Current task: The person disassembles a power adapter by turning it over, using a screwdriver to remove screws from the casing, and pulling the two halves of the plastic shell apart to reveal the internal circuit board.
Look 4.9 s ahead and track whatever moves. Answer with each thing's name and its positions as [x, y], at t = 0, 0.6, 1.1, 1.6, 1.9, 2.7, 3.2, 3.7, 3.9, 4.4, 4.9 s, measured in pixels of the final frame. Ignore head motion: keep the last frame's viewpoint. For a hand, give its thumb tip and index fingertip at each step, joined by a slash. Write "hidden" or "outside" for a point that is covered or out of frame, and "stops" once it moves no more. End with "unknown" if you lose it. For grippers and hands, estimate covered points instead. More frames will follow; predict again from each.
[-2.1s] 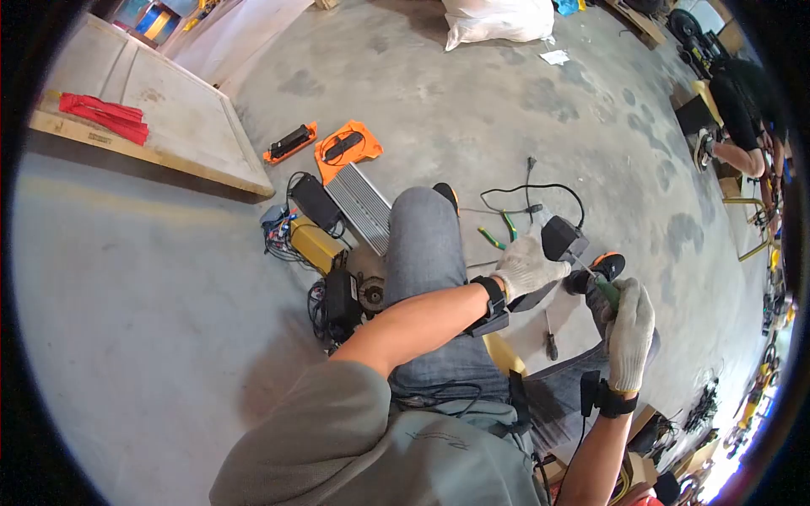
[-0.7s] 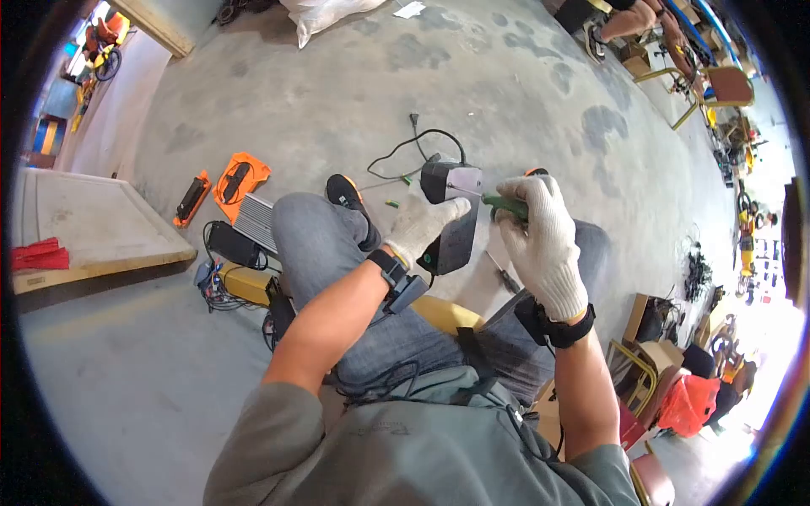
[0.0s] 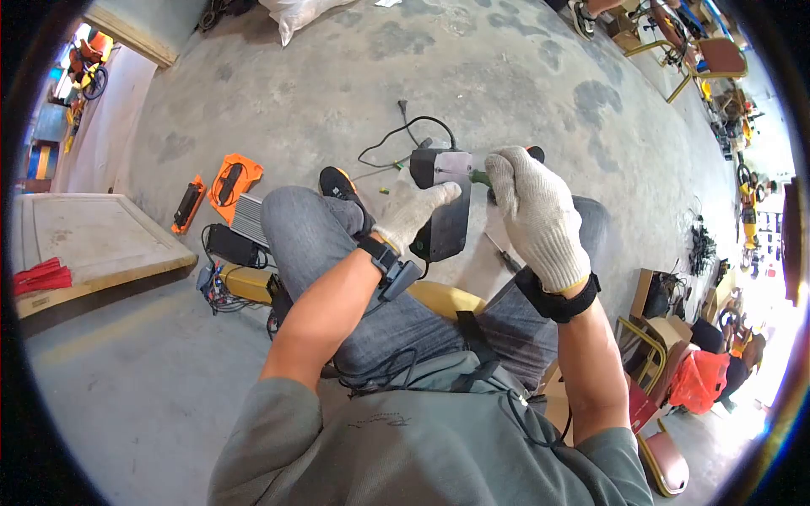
right hand: [491, 181]/[494, 159] [488, 183]/[491, 163] [496, 178]/[496, 164] [501, 178]/[501, 160] [496, 184]/[502, 160] [501, 186]/[506, 166] [507, 181]/[509, 164] [511, 185]/[513, 166] [510, 188]/[512, 168] [506, 190]/[512, 166] [514, 188]/[519, 165]

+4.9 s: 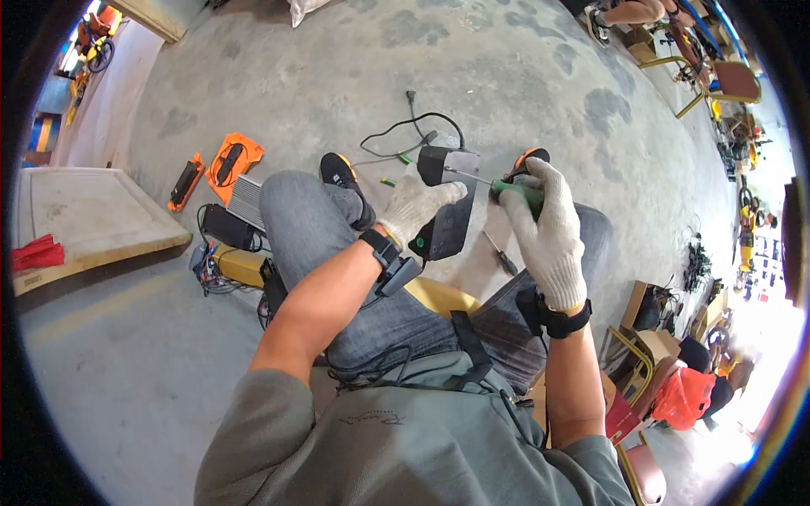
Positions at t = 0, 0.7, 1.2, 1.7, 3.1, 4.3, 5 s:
black power adapter with cords: [447, 204] [448, 204] [446, 203] [448, 204] [440, 207] [439, 205] [418, 186]
green-handled screwdriver: [495, 186] [496, 187] [499, 188] [502, 191] [463, 153] [460, 152] [491, 190]
left hand: [466, 189]/[453, 168] [461, 187]/[454, 168] [462, 188]/[455, 168] [466, 188]/[461, 165] [458, 194]/[450, 173] [453, 185]/[450, 166] [428, 169]/[418, 153]
right hand: [522, 193]/[530, 169] [522, 199]/[528, 174] [520, 203]/[524, 178] [522, 201]/[525, 186] [449, 165]/[462, 159] [449, 167]/[462, 154] [476, 197]/[477, 200]

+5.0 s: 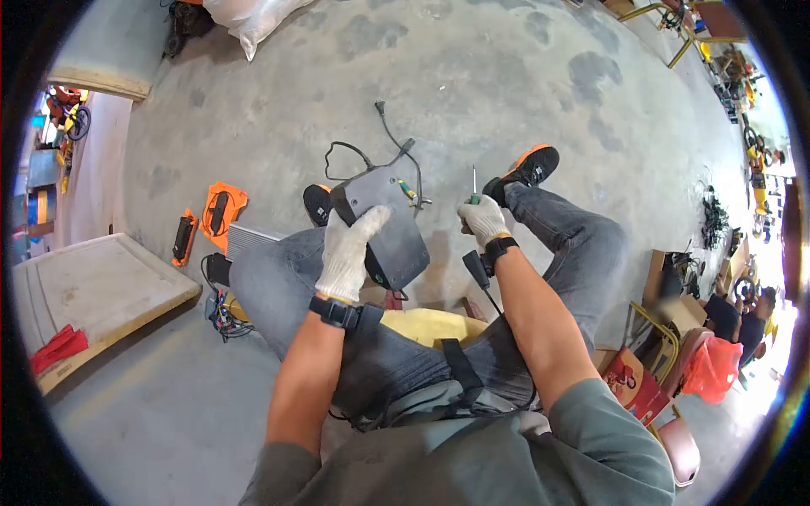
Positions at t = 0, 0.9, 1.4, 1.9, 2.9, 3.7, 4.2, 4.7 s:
black power adapter with cords: [381, 228] [391, 222] [389, 224] outside [397, 138] [376, 221] [378, 214] [373, 209]
green-handled screwdriver: [475, 197] [460, 192] [452, 240] outside [445, 176] [437, 226] [438, 220] [438, 218]
left hand: [386, 209]/[376, 190] [384, 202]/[379, 184] [350, 207]/[373, 179] [264, 214]/[298, 194] [286, 158]/[272, 159] [374, 236]/[378, 201] [377, 234]/[385, 193] [369, 217]/[377, 186]
right hand: [459, 209]/[461, 211] [441, 196]/[444, 206] [423, 259]/[424, 245] unknown

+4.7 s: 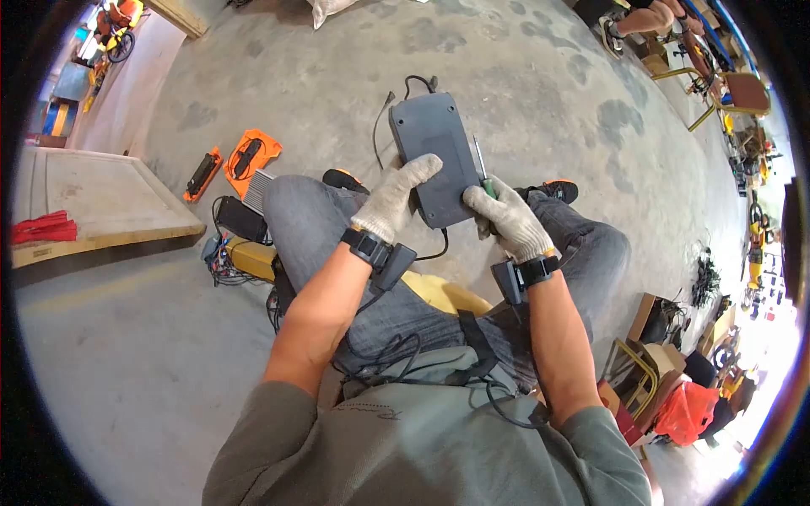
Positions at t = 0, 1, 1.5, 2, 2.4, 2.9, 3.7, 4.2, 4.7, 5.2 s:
black power adapter with cords: [435, 159] [425, 139] [428, 139] [433, 144] [434, 149] [428, 161] [428, 154] stops
green-handled screwdriver: [487, 183] [470, 217] [465, 215] [462, 214] [473, 205] [466, 205] [454, 205] [456, 202] stops
left hand: [440, 157]/[443, 142] [431, 135]/[423, 122] [436, 139]/[430, 125] [437, 148]/[437, 147] [437, 149]/[437, 142] [434, 156]/[436, 154] [443, 152]/[441, 145] stops
right hand: [468, 190]/[464, 192] [481, 236]/[481, 213] [476, 231]/[477, 211] [468, 227]/[467, 212] [479, 215]/[474, 213] [456, 236]/[458, 232] [462, 212]/[470, 206] [464, 211]/[473, 203] [465, 205]/[470, 190] [460, 208]/[468, 189]

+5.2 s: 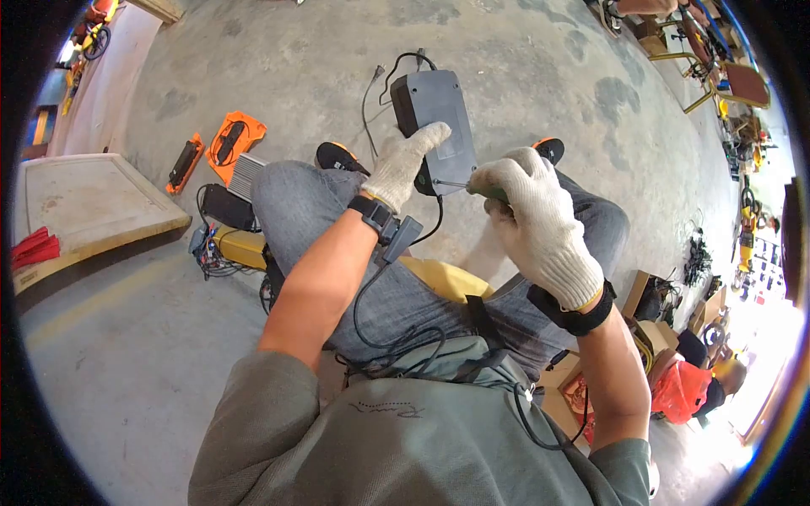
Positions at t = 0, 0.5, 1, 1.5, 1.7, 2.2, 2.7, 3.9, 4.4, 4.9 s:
right hand: [478, 198]/[485, 177] [480, 190]/[486, 170] [490, 187]/[491, 165] [494, 193]/[496, 167] [485, 191]/[490, 167] [494, 189]/[495, 168] [508, 182]/[507, 169] [496, 191]/[493, 175] [514, 196]/[510, 172] [509, 200]/[507, 177]

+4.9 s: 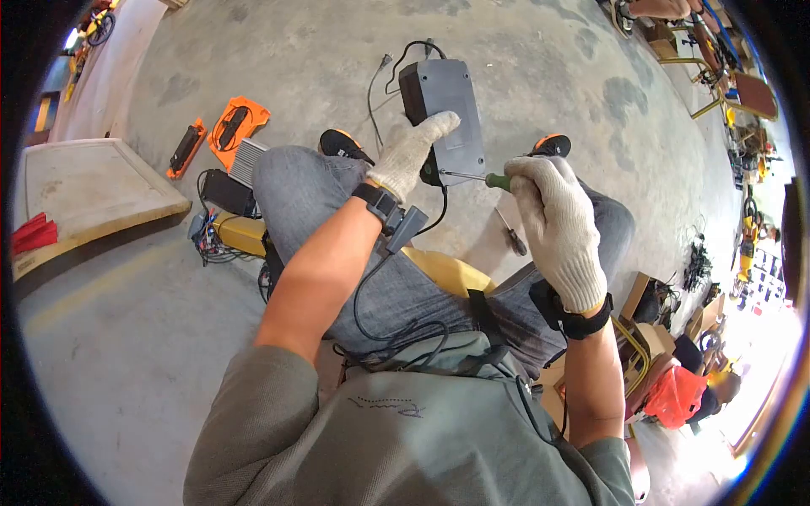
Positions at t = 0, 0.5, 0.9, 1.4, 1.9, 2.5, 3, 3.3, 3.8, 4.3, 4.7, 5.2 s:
black power adapter with cords: [443, 121] [442, 120] [444, 119] [447, 119] [442, 118] [439, 117] [423, 127] [431, 134] [443, 134] [468, 148] [478, 159] [461, 155]
green-handled screwdriver: [492, 180] [495, 180] [534, 169] [477, 177] [443, 172] [478, 157] [522, 161] [529, 155] [511, 163] [520, 186] [523, 193] [534, 191]
left hand: [457, 118]/[452, 114] [456, 118]/[452, 116] [455, 114]/[455, 113] [459, 113]/[458, 111] [455, 112]/[453, 112] [451, 118]/[444, 117] [432, 120]/[427, 117] [441, 129]/[434, 123] [438, 126]/[443, 123] [460, 142]/[465, 133] [475, 144]/[480, 139] [467, 146]/[471, 134]
right hand: [519, 194]/[518, 171] [519, 189]/[519, 166] [574, 166]/[550, 165] [461, 197]/[471, 186] [446, 175]/[458, 172] [466, 160]/[475, 156] [503, 168]/[505, 177] [507, 155]/[507, 160] [495, 157]/[482, 168] [499, 193]/[482, 174] [507, 207]/[492, 173] [534, 195]/[519, 195]

